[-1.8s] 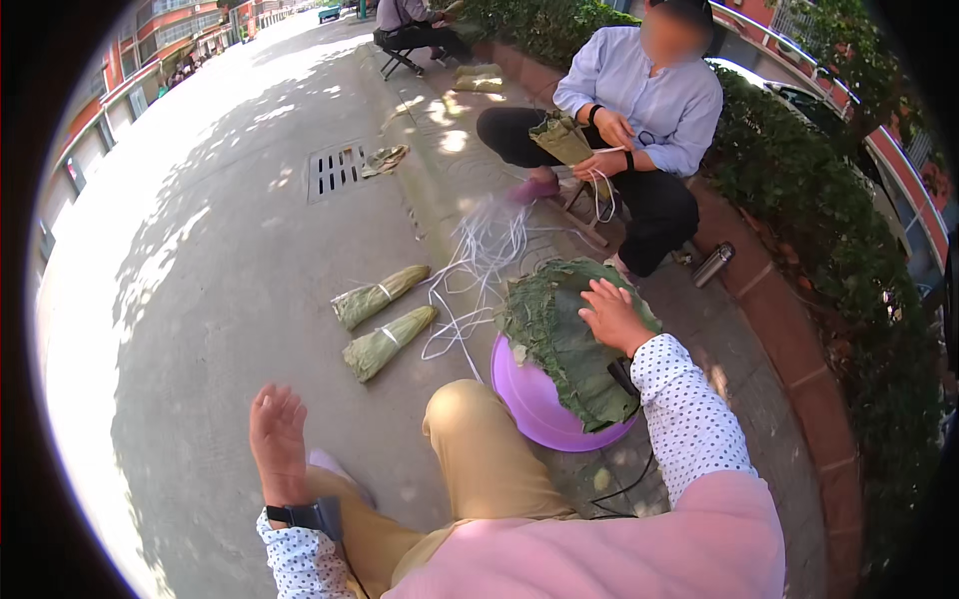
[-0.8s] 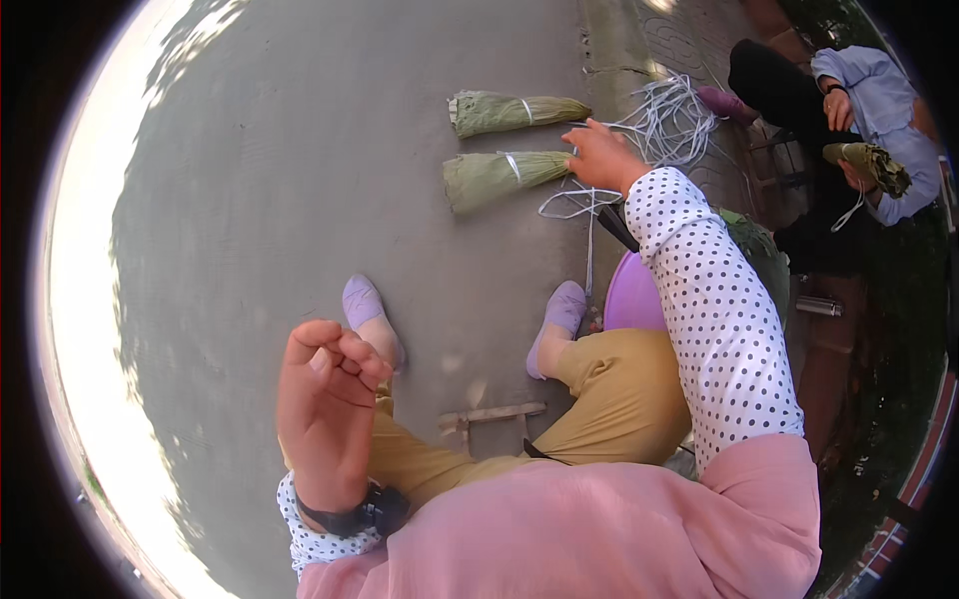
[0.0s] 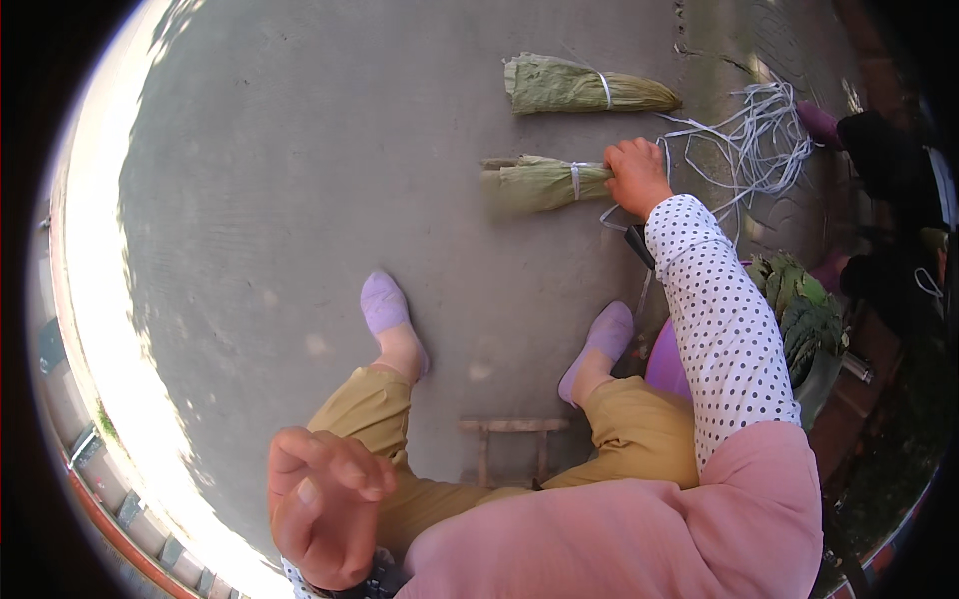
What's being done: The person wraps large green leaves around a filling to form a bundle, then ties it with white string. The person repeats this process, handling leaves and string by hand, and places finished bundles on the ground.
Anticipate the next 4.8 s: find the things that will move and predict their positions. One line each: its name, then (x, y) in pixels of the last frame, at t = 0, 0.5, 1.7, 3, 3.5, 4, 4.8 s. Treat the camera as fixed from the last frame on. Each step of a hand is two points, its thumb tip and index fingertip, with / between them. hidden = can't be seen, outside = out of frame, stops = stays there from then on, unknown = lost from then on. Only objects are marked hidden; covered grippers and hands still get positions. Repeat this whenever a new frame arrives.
bundle of dried lotus leaves: (551, 183) (485, 372) (523, 287) (516, 423) (532, 385) (535, 394) (495, 244)
white tie string: (575, 180) (569, 558) (615, 531) (545, 576) (569, 546) (567, 554) (613, 483)
left hand: (308, 484)/(314, 447) (468, 474)/(480, 389) (504, 365)/(488, 283) (542, 421)/(507, 247) (545, 386)/(502, 224) (526, 384)/(502, 244) (463, 378)/(461, 272)
right hand: (615, 182)/(612, 165) (658, 378)/(706, 360) (620, 436)/(634, 403) unknown

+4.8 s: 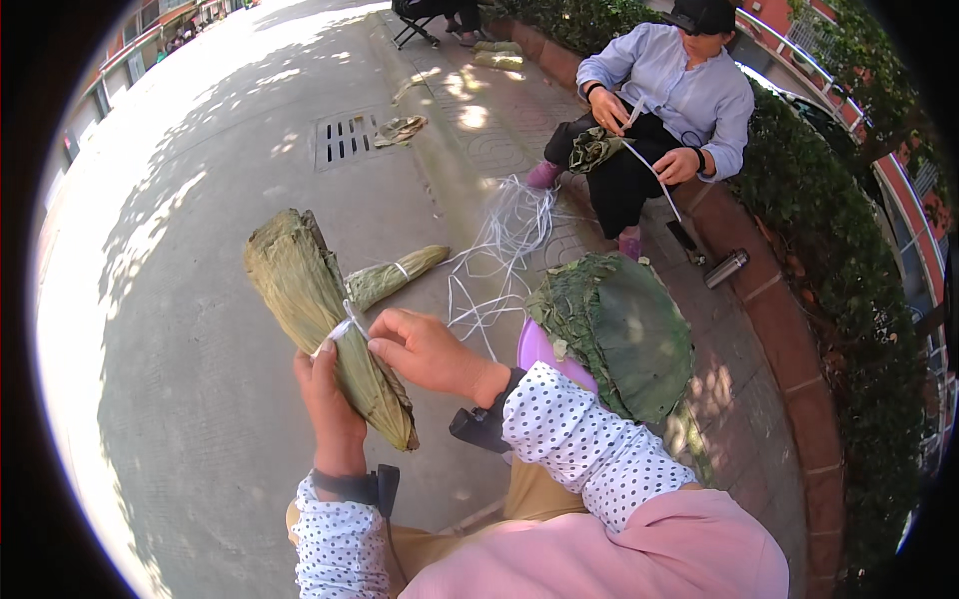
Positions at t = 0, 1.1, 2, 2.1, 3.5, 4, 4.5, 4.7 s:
bundle of dried lotus leaves: (327, 317) (329, 319) (362, 326) (366, 327) (357, 332) (351, 333) stops
white tie string: (348, 320) (345, 333) (382, 341) (388, 341) (373, 332) (359, 327) (388, 305) (351, 325)
left hand: (321, 344)/(319, 328) (326, 336)/(329, 329) (360, 348)/(360, 332) (364, 351)/(362, 336) (341, 342)/(355, 339) (335, 343)/(364, 337) (336, 351)/(367, 338) (341, 352)/(357, 321)
right hand: (374, 345)/(377, 337) (393, 380)/(392, 383) (396, 332)/(392, 327) (397, 333)/(397, 328) (395, 330)/(399, 320) (382, 331)/(378, 323) (443, 254)/(421, 263) (430, 261)/(421, 254)

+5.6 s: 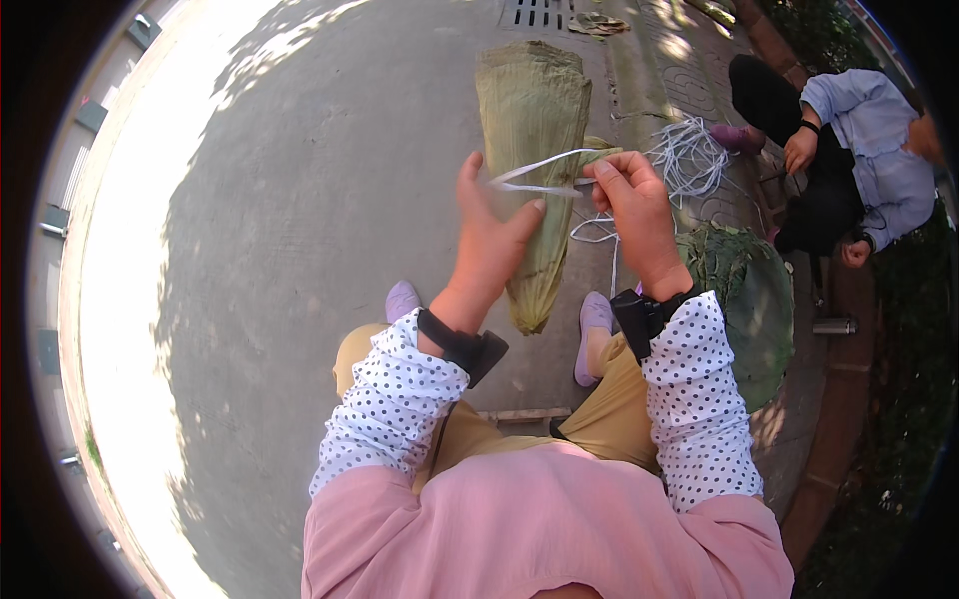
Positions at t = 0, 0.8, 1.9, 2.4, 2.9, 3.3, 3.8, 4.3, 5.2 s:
bundle of dried lotus leaves: (535, 168) (491, 166) (504, 160) (514, 156) (520, 150) (505, 155) (563, 146) (527, 141) (536, 157)
left hand: (531, 205)/(477, 158) (488, 173)/(492, 164) (500, 181)/(505, 164) (501, 185)/(508, 163) (497, 187)/(506, 166) (486, 174)/(499, 155) (512, 164)/(466, 173) (466, 176)/(465, 165) (411, 169)/(417, 155)
right hand: (599, 168)/(595, 172) (648, 154)/(628, 153) (577, 186)/(597, 147) (607, 165)/(592, 158) (632, 151)/(603, 143) (591, 174)/(562, 160) (565, 194)/(554, 176) (607, 172)/(593, 159) (615, 170)/(599, 153)

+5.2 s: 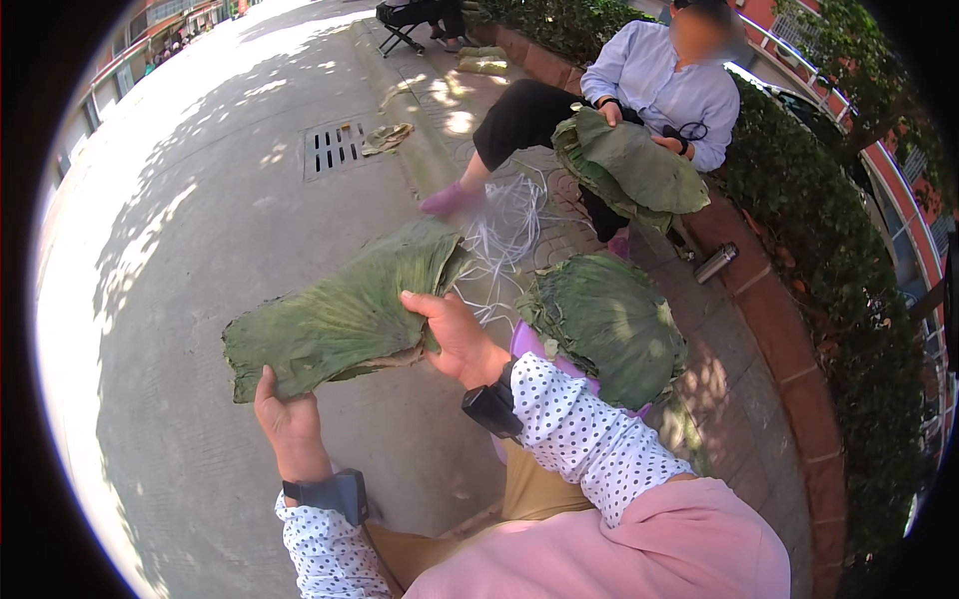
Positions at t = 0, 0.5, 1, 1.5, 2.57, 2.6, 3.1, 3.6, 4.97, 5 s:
bundle of dried lotus leaves: (348, 311) (352, 309) (363, 302) (352, 325) (300, 355) (300, 355) (305, 360) (324, 360) hidden hidden
large green lotus leaf: hidden hidden hidden hidden (284, 353) (284, 353) (289, 357) (305, 351) (290, 355) (291, 363)
left hand: (263, 364)/(265, 348) (251, 370)/(255, 353) (248, 365)/(273, 346) (346, 338)/(365, 323) (366, 349)/(360, 331) (369, 349)/(362, 330) (356, 349)/(355, 330) (355, 352)/(361, 339) (361, 398)/(348, 376) (362, 396)/(348, 374)
right hand: (407, 293)/(391, 284) (412, 290)/(395, 284) (423, 280)/(409, 272) (394, 303)/(382, 306) (389, 338)/(375, 322) (390, 332)/(377, 319) (392, 334)/(377, 329) (396, 335)/(381, 322) (391, 333)/(385, 321) (388, 336)/(379, 329)

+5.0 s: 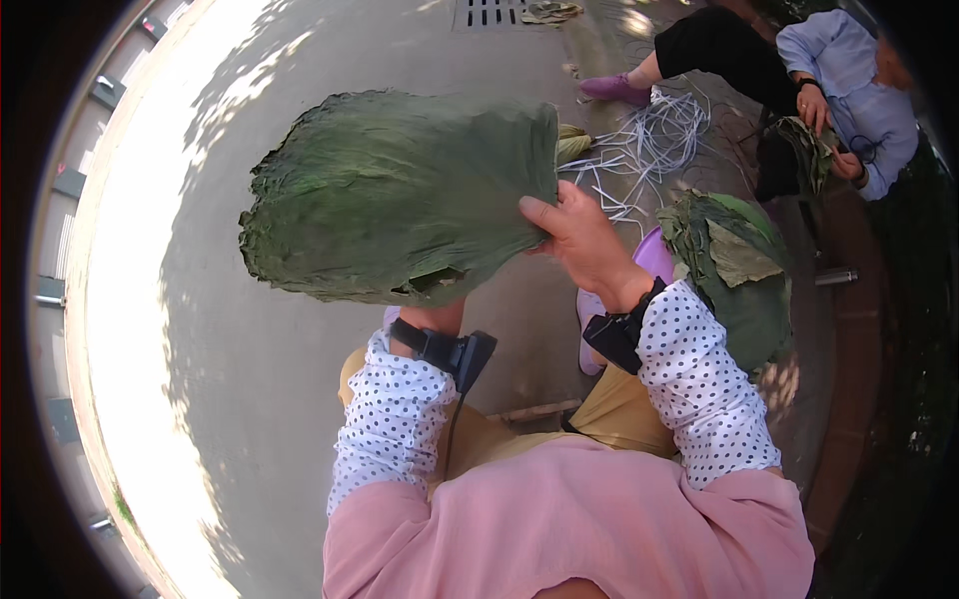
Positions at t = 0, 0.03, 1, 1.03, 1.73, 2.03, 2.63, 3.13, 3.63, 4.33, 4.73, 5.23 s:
bundle of dried lotus leaves: hidden hidden (427, 198) (428, 199) (433, 204) (439, 204) (444, 205) (441, 207) (447, 202) stops
large green lotus leaf: (397, 195) (398, 203) (897, 361) (897, 372) (790, 378) (783, 357) (818, 334) (785, 339) (850, 389) (836, 265) (775, 283) (769, 279)
left hand: (467, 260)/(459, 233) (469, 258)/(460, 230) (446, 193)/(448, 173) (446, 193)/(447, 173) (439, 205)/(445, 190) (445, 207)/(449, 191) (454, 211)/(455, 193) (462, 215)/(465, 199) (467, 210)/(467, 195) (459, 211)/(458, 195) (460, 216)/(462, 201) (466, 216)/(469, 199)
right hand: (529, 197)/(523, 182) (525, 199)/(514, 189) (891, 295)/(895, 268) (886, 303)/(892, 272) (746, 333)/(725, 307) (743, 313)/(726, 282) (774, 272)/(759, 236) (752, 279)/(744, 260) (805, 318)/(795, 307) (861, 238)/(853, 216) (802, 286)/(809, 276) (748, 286)/(767, 274)

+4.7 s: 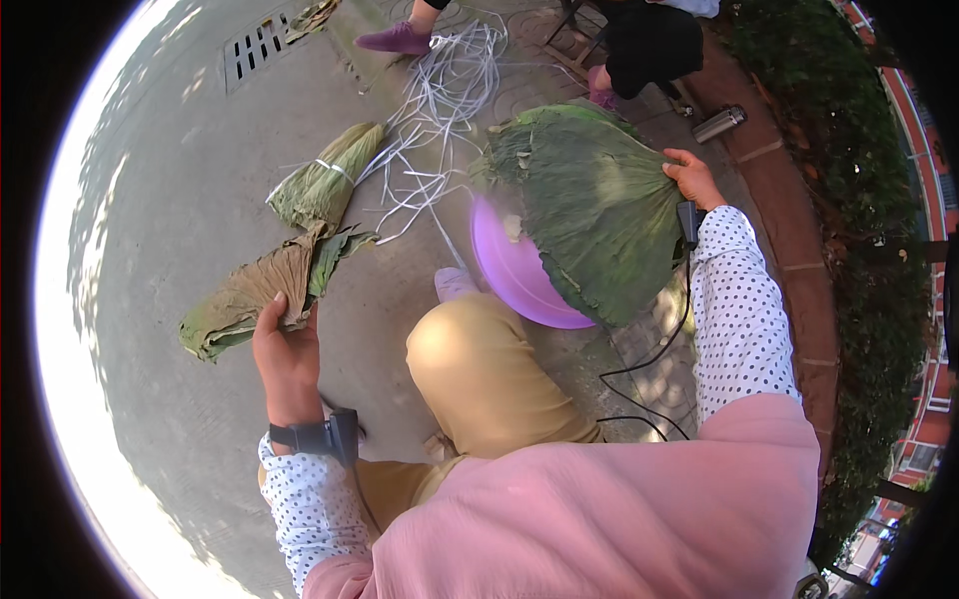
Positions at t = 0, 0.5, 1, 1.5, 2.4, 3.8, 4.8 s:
bundle of dried lotus leaves: (267, 291) (259, 291) (240, 293) (222, 285) (247, 271) (242, 258) (238, 288)
left hand: (277, 296)/(275, 280) (278, 297)/(276, 276) (282, 286)/(283, 258) (266, 289)/(271, 264) (282, 288)/(276, 265) (268, 274)/(267, 251) (260, 287)/(259, 266)
right hand: (663, 164)/(667, 149) (602, 190)/(620, 167) (332, 281)/(316, 239) (292, 281)/(312, 262) (309, 226)/(298, 218) (315, 250)/(324, 243) (637, 287)/(628, 290)

